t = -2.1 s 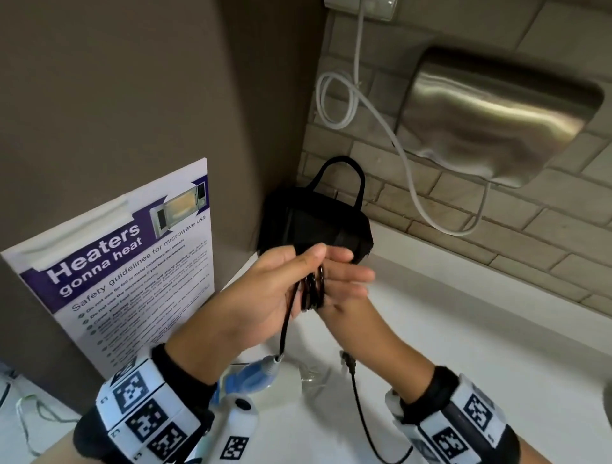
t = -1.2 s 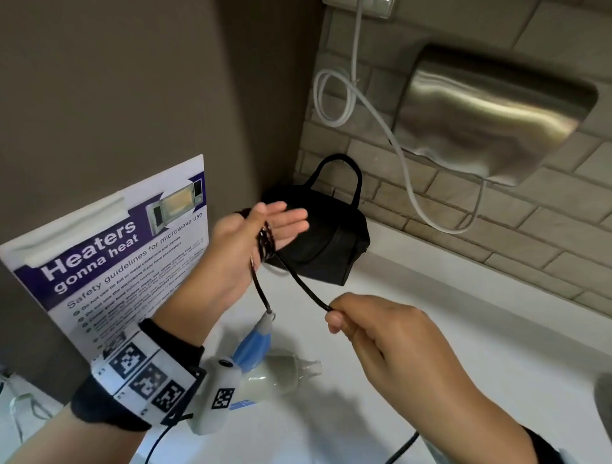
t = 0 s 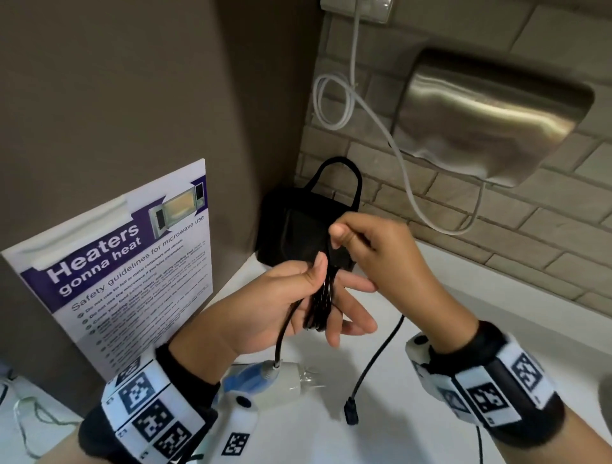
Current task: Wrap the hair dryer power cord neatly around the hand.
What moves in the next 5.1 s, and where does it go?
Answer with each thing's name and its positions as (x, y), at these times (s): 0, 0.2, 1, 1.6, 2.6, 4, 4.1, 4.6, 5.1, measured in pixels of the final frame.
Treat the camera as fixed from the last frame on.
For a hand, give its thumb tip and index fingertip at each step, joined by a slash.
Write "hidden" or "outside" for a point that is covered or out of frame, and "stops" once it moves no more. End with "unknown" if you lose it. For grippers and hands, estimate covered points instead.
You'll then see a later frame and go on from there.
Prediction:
left hand: (330, 260)/(372, 291) (331, 266)/(365, 273) (325, 271)/(346, 274) (324, 279)/(337, 305) (315, 246)/(313, 277) (300, 260)/(296, 294) (298, 260)/(296, 294) (304, 258)/(311, 293) (282, 259)/(282, 284)
right hand: (327, 224)/(333, 249) (315, 258)/(307, 285) (370, 265)/(353, 272) (318, 261)/(319, 285) (324, 258)/(316, 277) (329, 276)/(333, 293) (329, 275)/(336, 293) (343, 266)/(344, 286) (349, 302)/(338, 321)

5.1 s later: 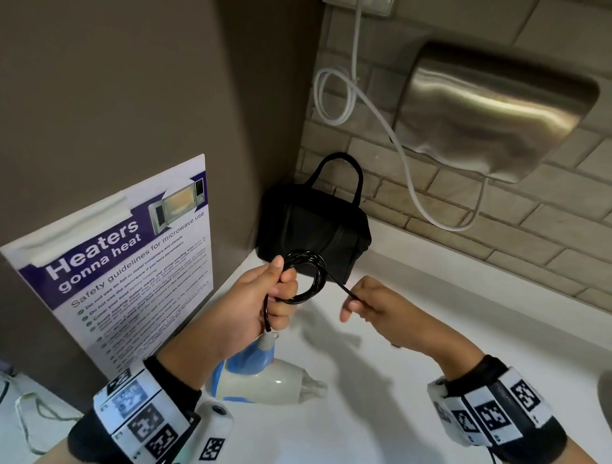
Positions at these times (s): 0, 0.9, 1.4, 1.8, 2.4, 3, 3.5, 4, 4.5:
white and blue hair dryer with black cord: (258, 377) (268, 388) (270, 387) (271, 389) (271, 386) (272, 380) (274, 381) (266, 378) (267, 383)
left hand: (283, 255)/(283, 281) (300, 258)/(300, 287) (304, 257)/(303, 286) (308, 261)/(305, 289) (307, 260)/(307, 286) (290, 252)/(290, 277) (303, 253)/(300, 280) (295, 247)/(288, 276) (298, 251)/(292, 282)
right hand: (351, 298)/(340, 318) (340, 261)/(328, 263) (327, 275)/(324, 274) (324, 273)/(322, 273) (326, 287)/(316, 273) (373, 328)/(341, 308) (496, 314)/(459, 313) (461, 337)/(451, 352) (407, 310)/(399, 313)

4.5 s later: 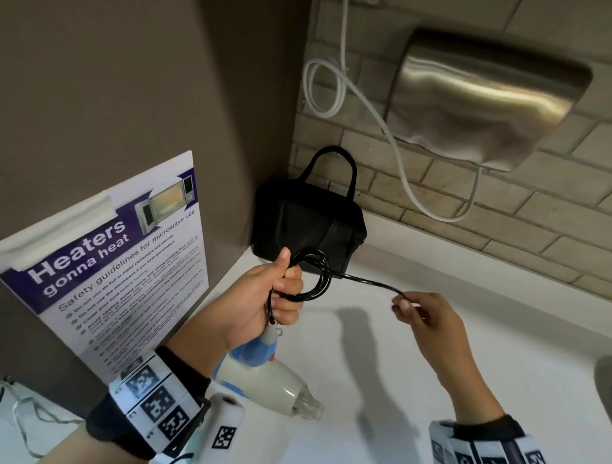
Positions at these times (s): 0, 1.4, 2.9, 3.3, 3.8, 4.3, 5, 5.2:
white and blue hair dryer with black cord: (263, 380) (268, 386) (275, 389) (270, 378) (271, 371) (274, 374) (271, 372) (266, 374)
left hand: (290, 247)/(285, 278) (305, 257)/(300, 287) (299, 258)/(308, 278) (276, 243)/(298, 251) (287, 243)/(315, 253) (294, 243)/(322, 267) (293, 236)/(319, 255) (289, 238)/(324, 258)
right hand: (403, 303)/(395, 305) (326, 279)/(320, 272) (300, 296)/(292, 283) (338, 337)/(310, 309) (343, 394)/(313, 367) (307, 292)/(296, 284) (293, 311)/(285, 282) (304, 283)/(293, 281)

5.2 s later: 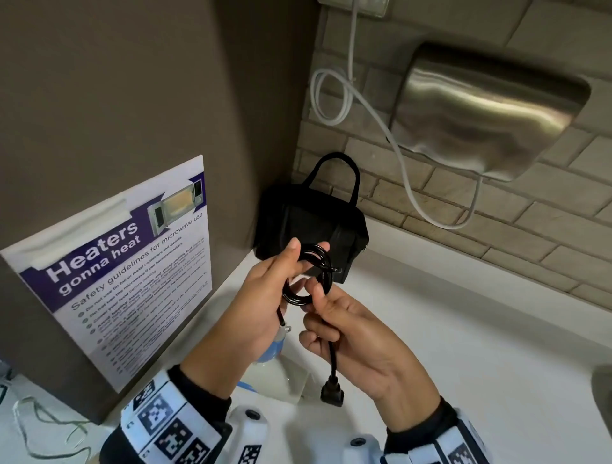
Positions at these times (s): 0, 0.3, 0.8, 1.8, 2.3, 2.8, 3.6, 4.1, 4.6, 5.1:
white and blue hair dryer with black cord: (274, 375) (277, 381) (283, 379) (281, 384) (284, 387) (281, 384) (284, 385) (273, 365) (274, 365) (282, 370)
left hand: (297, 243)/(332, 262) (305, 247)/(332, 263) (301, 248)/(316, 259) (303, 250)/(316, 267) (305, 255)/(320, 262) (305, 248)/(328, 259) (311, 247)/(328, 250) (296, 230)/(302, 234) (299, 229)/(297, 232) (305, 236)/(312, 235)
right hand: (312, 286)/(302, 284) (310, 294)/(301, 294) (347, 342)/(331, 359) (331, 303)/(321, 287) (311, 305)/(304, 285) (311, 290)/(304, 282) (322, 304)/(319, 273) (320, 362)/(286, 348) (322, 353)/(303, 354) (326, 327)/(306, 309)

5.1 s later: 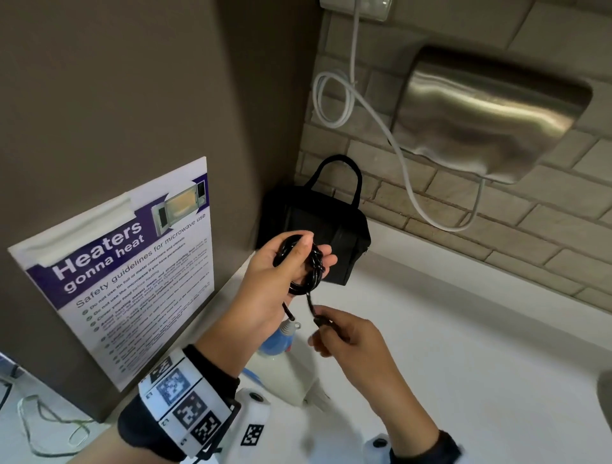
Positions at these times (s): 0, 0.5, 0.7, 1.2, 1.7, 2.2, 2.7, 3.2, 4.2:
white and blue hair dryer with black cord: (282, 370) (288, 376) (287, 376) (284, 380) (283, 378) (283, 380) (281, 384) (281, 385) (290, 394)
left hand: (306, 237)/(313, 235) (315, 244)/(321, 243) (307, 245)/(314, 240) (316, 246)/(318, 245) (301, 244)/(308, 240) (320, 263)/(328, 242) (330, 277)/(329, 238) (331, 284)/(340, 268) (325, 261)/(345, 270)
right hand: (327, 328)/(307, 310) (308, 304)/(313, 272) (315, 304)/(305, 272) (323, 304)/(311, 281) (317, 298)/(309, 276) (312, 285)/(313, 268) (319, 271)/(330, 237) (347, 255)/(342, 249) (357, 245)/(350, 243)

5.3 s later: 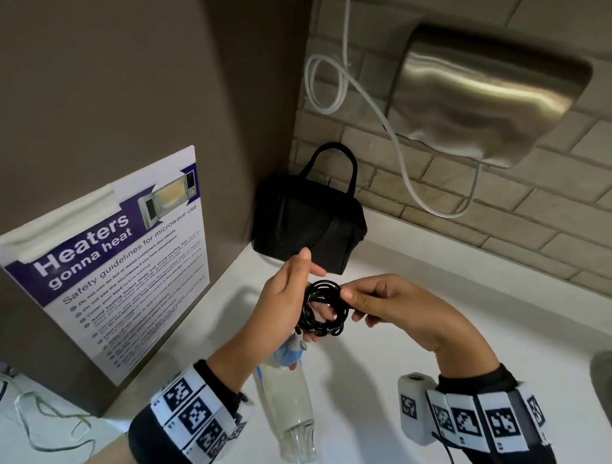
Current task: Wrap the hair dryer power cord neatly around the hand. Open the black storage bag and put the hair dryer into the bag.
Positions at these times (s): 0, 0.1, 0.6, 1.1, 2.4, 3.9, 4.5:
white and blue hair dryer with black cord: (286, 390) (287, 391) (295, 370) (327, 411) (337, 412) stops
black storage bag with handles: (309, 220) (309, 220) (309, 220) (309, 220) (304, 221) (258, 335) (258, 338)
left hand: (306, 249)/(327, 274) (303, 247)/(332, 271) (312, 345)/(317, 323) (348, 370)/(338, 358) (285, 344)/(287, 335) (240, 300)/(239, 296) (248, 314)/(243, 311)
right hand: (343, 292)/(328, 299) (334, 300)/(323, 303) (395, 276)/(380, 282) (398, 340)/(387, 336) (312, 228)/(321, 199) (322, 274)/(311, 294) (317, 269)/(314, 279)

